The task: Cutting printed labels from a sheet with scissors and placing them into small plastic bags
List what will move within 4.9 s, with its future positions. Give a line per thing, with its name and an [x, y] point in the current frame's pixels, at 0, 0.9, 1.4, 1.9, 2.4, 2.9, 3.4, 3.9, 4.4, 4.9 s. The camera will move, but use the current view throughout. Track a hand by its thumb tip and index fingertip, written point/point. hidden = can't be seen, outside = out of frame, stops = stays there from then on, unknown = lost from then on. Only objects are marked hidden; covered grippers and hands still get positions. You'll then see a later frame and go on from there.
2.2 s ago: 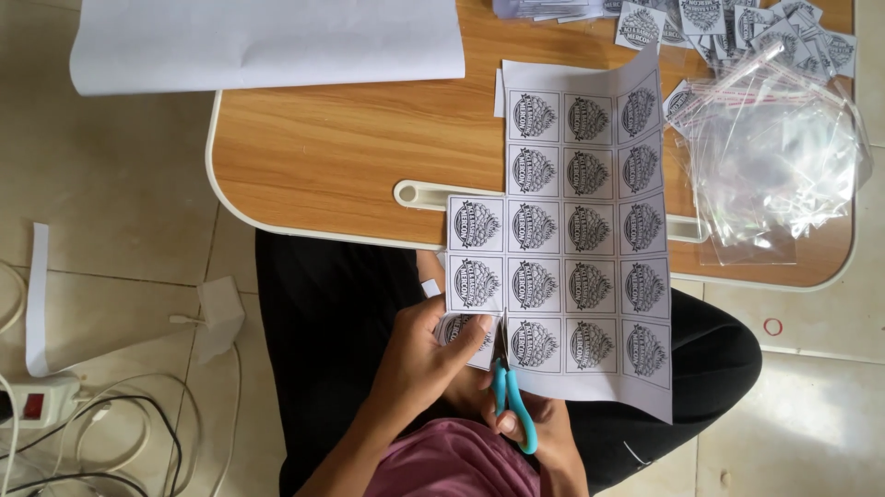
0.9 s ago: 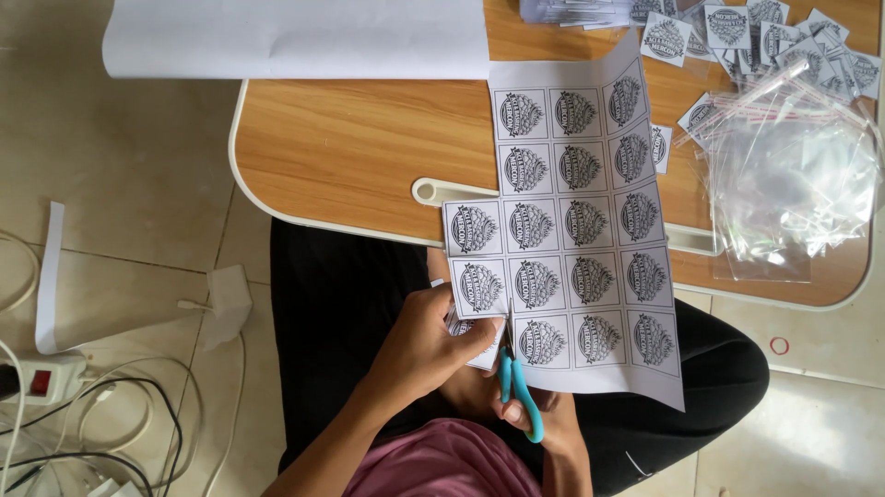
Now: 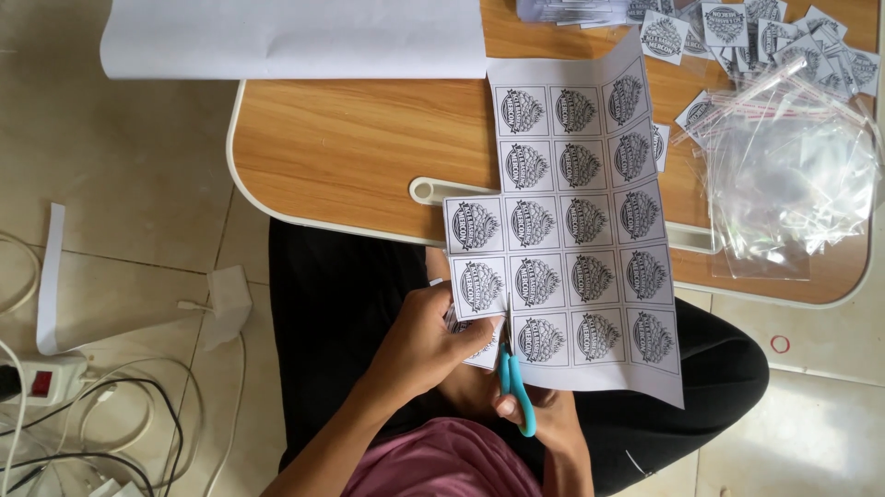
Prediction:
teal-handled scissors: [512, 367] [530, 372] [543, 414] [613, 359] [613, 357] [610, 357] [628, 356] [641, 383] [621, 412] [671, 405]
sheet of printed labels: [570, 225] [592, 221] [539, 172] [520, 185] [535, 187] [529, 189] [507, 176] [503, 167] stops
square printed label: [476, 341] [489, 328] [509, 309] [543, 331] [548, 340] [545, 345] [566, 347] [569, 357] [556, 363] [544, 379]
left hand: [491, 329]/[482, 323] [488, 299]/[493, 305] [495, 291]/[503, 276] [497, 321]/[499, 306] [507, 303]/[505, 316] [509, 304]/[504, 283] [494, 292]/[494, 279] [508, 367]/[519, 347] [530, 373]/[526, 364] [521, 365]/[520, 360]
right hand: [496, 407]/[501, 374] [514, 406]/[515, 359] [525, 457]/[509, 411] [562, 357]/[595, 315] [557, 349]/[580, 321] [562, 351]/[572, 341] [575, 349]/[602, 311] [585, 365]/[617, 336] [549, 382]/[595, 357] [598, 403]/[646, 334]

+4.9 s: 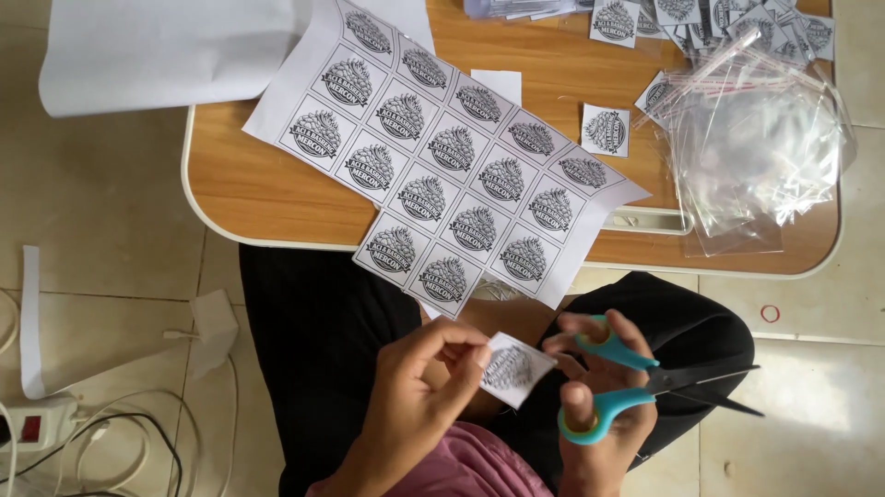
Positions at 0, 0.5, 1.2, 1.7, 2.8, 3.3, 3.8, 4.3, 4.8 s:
teal-handled scissors: [639, 384] [638, 366] [511, 388] [518, 382] [519, 382] [517, 380] [512, 376] stops
square printed label: [512, 369] [532, 344] [481, 294] [494, 307] [490, 305] [490, 303] [486, 301] [475, 309] [482, 319]
left hand: [488, 357]/[488, 353] [543, 380]/[537, 340] [491, 316]/[480, 314] [506, 327]/[496, 328] [513, 334]/[507, 334] [513, 331]/[507, 331] [509, 328]/[509, 329] [497, 311]/[487, 333] [502, 322]/[498, 325]
right hand: [567, 388]/[614, 317] [566, 355]/[602, 319] [477, 431]/[468, 386] [482, 428]/[476, 394] [487, 428]/[480, 397] [481, 423]/[487, 400] [474, 408]/[480, 394] [470, 423]/[469, 391] [474, 422]/[485, 409]

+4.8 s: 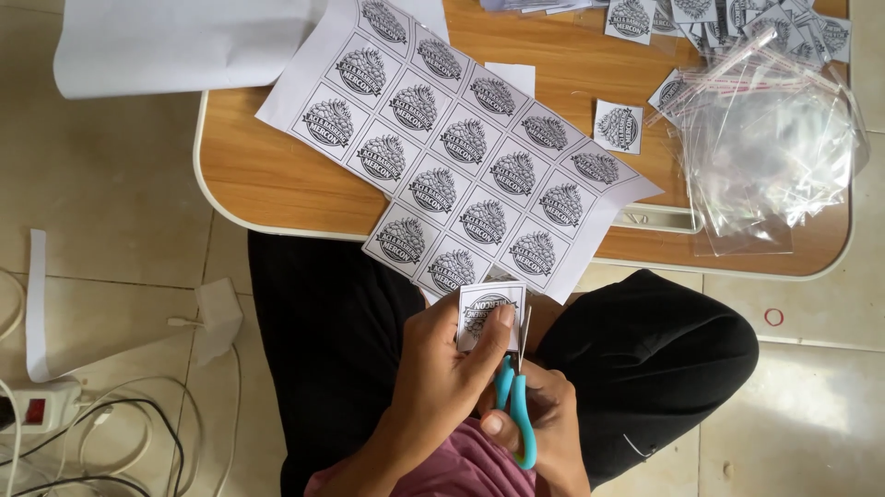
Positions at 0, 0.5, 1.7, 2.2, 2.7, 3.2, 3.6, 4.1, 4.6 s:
teal-handled scissors: [516, 380] [517, 374] [521, 385] [520, 383] [524, 380] [590, 376] [655, 343] [612, 319] [572, 375]
square printed label: [491, 316] [493, 318] [498, 337] [499, 338] [499, 336] [482, 323] [524, 355] [495, 330] [481, 314]
left hand: [512, 319]/[507, 322] [513, 321]/[500, 340] [519, 332]/[514, 331] [517, 333]/[510, 334] [517, 330]/[513, 328] [505, 327]/[503, 286] [597, 416]/[572, 333] [558, 364]/[531, 295] [494, 327]/[469, 250]
right hand: [480, 419]/[490, 407] [477, 407]/[484, 392] [484, 414]/[494, 409] [481, 412]/[489, 405] [484, 401]/[492, 397] [549, 388]/[550, 336] [589, 333]/[626, 292] [549, 350]/[598, 300] [510, 427]/[554, 342]

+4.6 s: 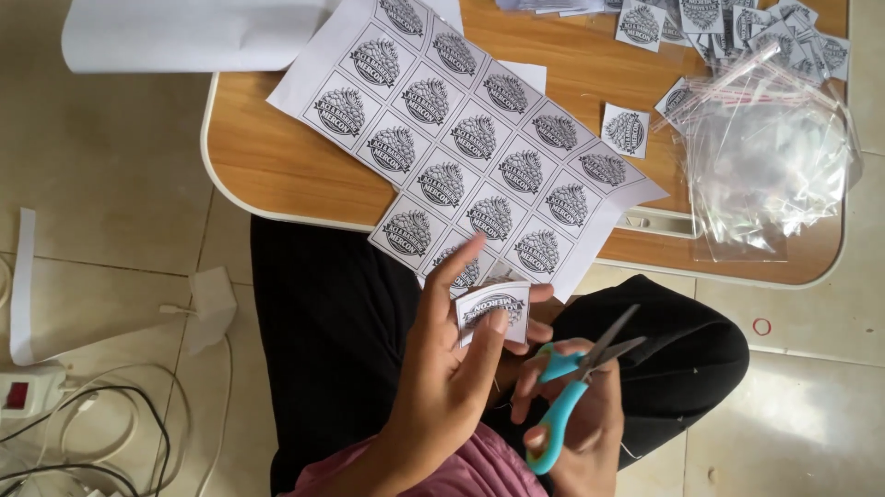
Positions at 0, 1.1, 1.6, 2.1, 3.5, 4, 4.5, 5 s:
teal-handled scissors: [577, 377] [534, 409] [533, 403] [530, 395] [526, 388] [526, 383] [561, 388] [523, 411]
square printed label: [492, 312] [522, 335] [522, 337] [518, 334] [510, 326] [510, 322] [512, 321] [498, 309]
left hand: [506, 325]/[482, 248] [545, 352]/[551, 323] [544, 352]/[547, 333] [541, 346]/[547, 324] [529, 340]/[534, 322] [526, 333]/[535, 318] [532, 348]/[515, 301] [501, 334]/[506, 318]
right hand: [514, 426]/[559, 344] [484, 460]/[521, 383] [484, 442]/[528, 378] [490, 425]/[527, 378] [480, 427]/[518, 379] [485, 418]/[520, 373] [519, 434]/[539, 373] [483, 464]/[496, 387]

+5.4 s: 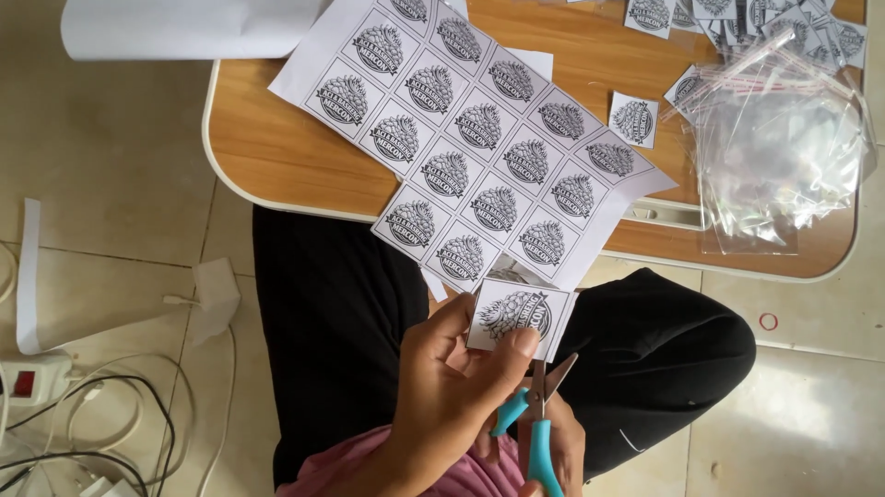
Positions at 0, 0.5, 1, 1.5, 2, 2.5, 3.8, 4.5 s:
left hand: [529, 347]/[529, 336] [540, 353]/[538, 346] [538, 350]/[538, 341] [539, 348]/[538, 342] [538, 346]/[537, 341] [532, 334]/[528, 341] [537, 336]/[539, 325] [542, 344]/[547, 319]
right hand: [526, 477]/[498, 383] [523, 473]/[496, 382] [526, 469]/[502, 381] [519, 461]/[500, 393] [510, 454]/[506, 395] [493, 458]/[497, 401] [490, 448]/[501, 400] [512, 458]/[515, 388]

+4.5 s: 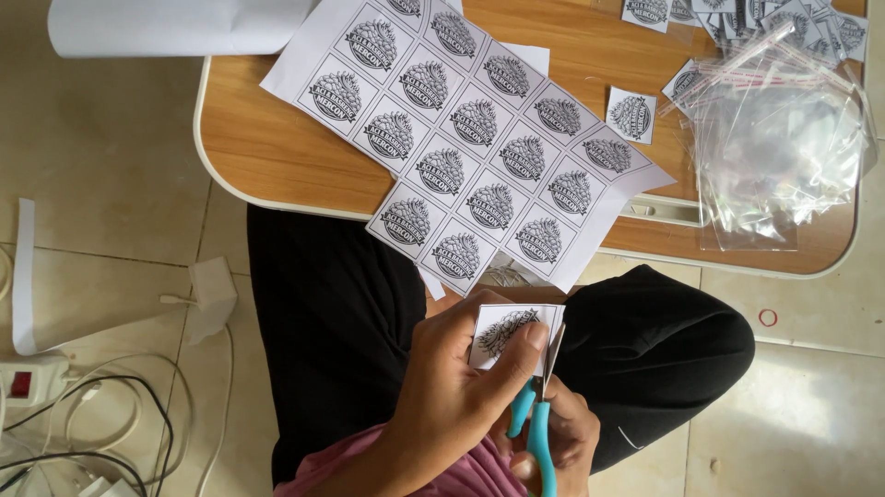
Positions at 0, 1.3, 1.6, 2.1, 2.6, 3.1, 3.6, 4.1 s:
teal-handled scissors: [538, 400] [549, 403] [544, 399] [537, 393] [535, 390] [544, 357] [601, 344] [686, 336]
square printed label: [514, 337] [525, 354] [522, 352] [514, 346] [511, 345] [526, 300] [492, 284] [540, 329]
left hand: [540, 345]/[545, 319] [555, 355]/[547, 353] [552, 351]/[545, 350] [548, 346]/[541, 343] [543, 339]/[543, 331] [523, 326]/[518, 317] [507, 324]/[505, 298] [537, 373]/[539, 355]
right hand: [510, 458]/[514, 387] [522, 461]/[518, 386] [517, 456]/[516, 380] [501, 441]/[510, 381] [500, 438]/[509, 382] [509, 397]/[515, 352] [591, 399]/[548, 317] [590, 335]/[647, 282]

